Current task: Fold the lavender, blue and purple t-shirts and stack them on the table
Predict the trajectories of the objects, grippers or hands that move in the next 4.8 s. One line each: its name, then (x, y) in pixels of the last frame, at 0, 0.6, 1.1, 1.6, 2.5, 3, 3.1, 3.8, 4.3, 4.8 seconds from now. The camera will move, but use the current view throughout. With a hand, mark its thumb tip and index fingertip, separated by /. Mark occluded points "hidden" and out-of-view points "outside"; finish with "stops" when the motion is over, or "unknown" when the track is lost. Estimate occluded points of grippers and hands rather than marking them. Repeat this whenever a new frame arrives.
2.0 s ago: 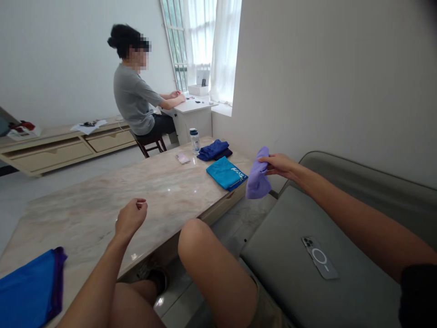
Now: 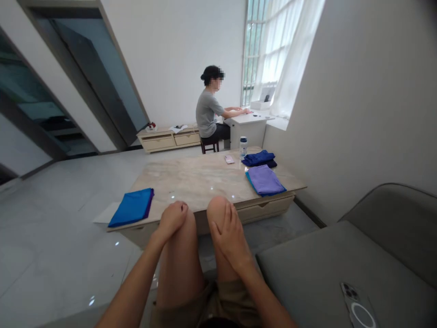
bright blue t-shirt with white logos: (132, 207) (132, 207) (135, 210) (130, 204) (163, 175) (180, 153) (174, 154) (193, 169) (193, 137) (198, 190)
left hand: (184, 205)/(187, 209) (140, 225)/(143, 226) (142, 219)/(141, 220) (107, 186)/(103, 185) (109, 123)/(104, 120) (66, 92)/(69, 90) (28, 90)/(31, 89) (109, 133)/(107, 135) (192, 169)/(190, 171) (189, 195)/(191, 196)

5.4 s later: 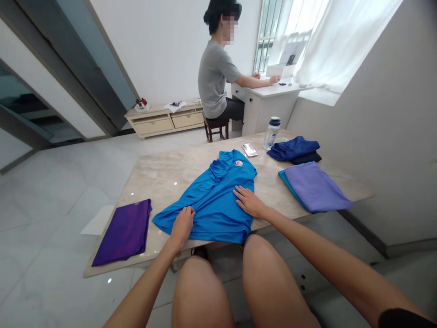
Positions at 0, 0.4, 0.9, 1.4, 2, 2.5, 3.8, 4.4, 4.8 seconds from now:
bright blue t-shirt with white logos: (215, 202) (225, 205) (225, 204) (216, 213) (219, 219) (216, 219) (240, 289) (229, 250) (220, 237)
left hand: (194, 213)/(195, 215) (204, 225)/(203, 226) (219, 191)/(216, 184) (155, 222)/(153, 223) (196, 220)/(193, 214) (186, 206)/(181, 207) unknown
right hand: (236, 201)/(232, 192) (249, 198)/(251, 201) (244, 205)/(238, 195) (259, 221)/(251, 215) (224, 188)/(223, 180) (221, 183)/(220, 181) unknown

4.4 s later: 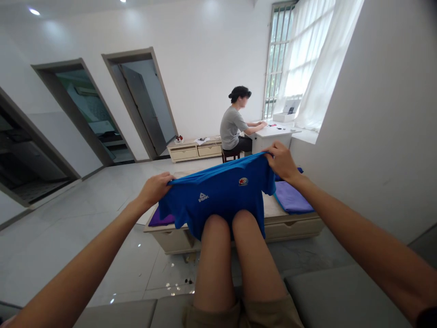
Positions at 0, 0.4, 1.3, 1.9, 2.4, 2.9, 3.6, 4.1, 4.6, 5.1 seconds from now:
bright blue t-shirt with white logos: (222, 192) (220, 191) (222, 206) (223, 212) (223, 211) stops
left hand: (175, 182)/(175, 184) (167, 173)/(169, 176) (188, 192)/(186, 199) (213, 203)/(212, 199) (210, 195)/(207, 191) (214, 200)/(212, 194) (212, 201)/(210, 196) (212, 200)/(211, 196) (213, 201)/(212, 195) (206, 204)/(209, 202)
right hand: (264, 152)/(260, 153) (266, 152)/(265, 154) (249, 179)/(253, 184) (232, 202)/(233, 196) (232, 197)/(233, 190) (250, 191)/(252, 189) (259, 184)/(261, 188) (257, 185)/(260, 186) (239, 186)/(238, 188) (242, 198)/(241, 195)

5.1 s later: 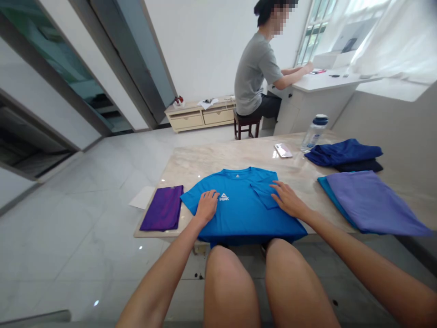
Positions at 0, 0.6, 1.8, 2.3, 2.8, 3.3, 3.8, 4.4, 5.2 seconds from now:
bright blue t-shirt with white logos: (239, 206) (237, 206) (243, 208) (241, 199) (236, 176) (236, 179) (235, 177) (241, 192) (238, 192)
left hand: (215, 199)/(219, 195) (185, 195)/(185, 198) (220, 190)/(214, 182) (211, 159)/(207, 158) (205, 168)/(206, 167) (199, 192)/(203, 192) (209, 199)/(209, 196) (215, 204)/(218, 207) (285, 210)/(280, 205)
right hand: (271, 195)/(267, 188) (288, 198)/(288, 201) (265, 187)/(267, 181) (259, 146)/(262, 146) (268, 162)/(265, 162) (277, 187)/(276, 188) (273, 192)/(270, 193) (290, 196)/(286, 198) (287, 187)/(286, 196)

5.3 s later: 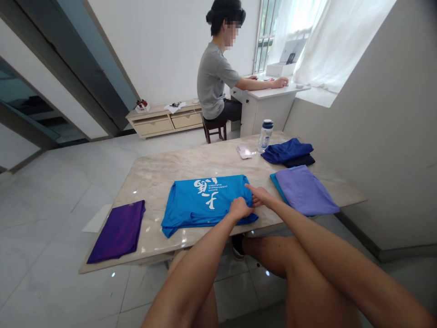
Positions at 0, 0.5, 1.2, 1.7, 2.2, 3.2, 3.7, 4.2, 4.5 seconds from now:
bright blue t-shirt with white logos: (207, 201) (207, 206) (199, 209) (198, 205) (198, 209) (198, 209) (194, 212) (194, 213) (186, 196)
left hand: (252, 211)/(247, 209) (239, 207)/(231, 203) (182, 215)/(184, 215) (178, 220)/(181, 225) (183, 204)/(182, 198) (189, 215)/(189, 214) (173, 209)/(170, 211) (183, 206)/(179, 209) (161, 197)/(162, 198)
right hand: (246, 187)/(248, 196) (231, 182)/(234, 186) (189, 188)/(193, 185) (196, 230)/(195, 225) (209, 205)/(207, 203) (203, 243)/(201, 243) (212, 207)/(214, 208) (202, 205)/(211, 205) (203, 181)/(209, 188)

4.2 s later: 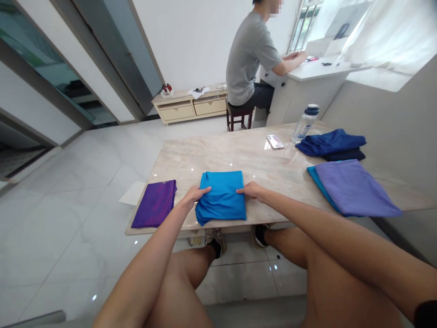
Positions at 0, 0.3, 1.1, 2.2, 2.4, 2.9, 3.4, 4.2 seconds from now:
bright blue t-shirt with white logos: (222, 196) (221, 177) (230, 190) (262, 190) (341, 189) (424, 149) (360, 180) (349, 182)
left hand: (213, 188)/(209, 190) (202, 175)/(199, 177) (206, 179)/(204, 183) (226, 198)/(226, 198) (241, 196)/(238, 194) (241, 197)/(239, 197) (247, 195)/(243, 195) (261, 201)/(257, 200)
right hand: (232, 189)/(240, 190) (242, 164)/(247, 172) (245, 168)/(251, 174) (266, 180)/(273, 176) (349, 170)/(366, 168) outside (396, 204)/(401, 208) (327, 180)/(323, 170)

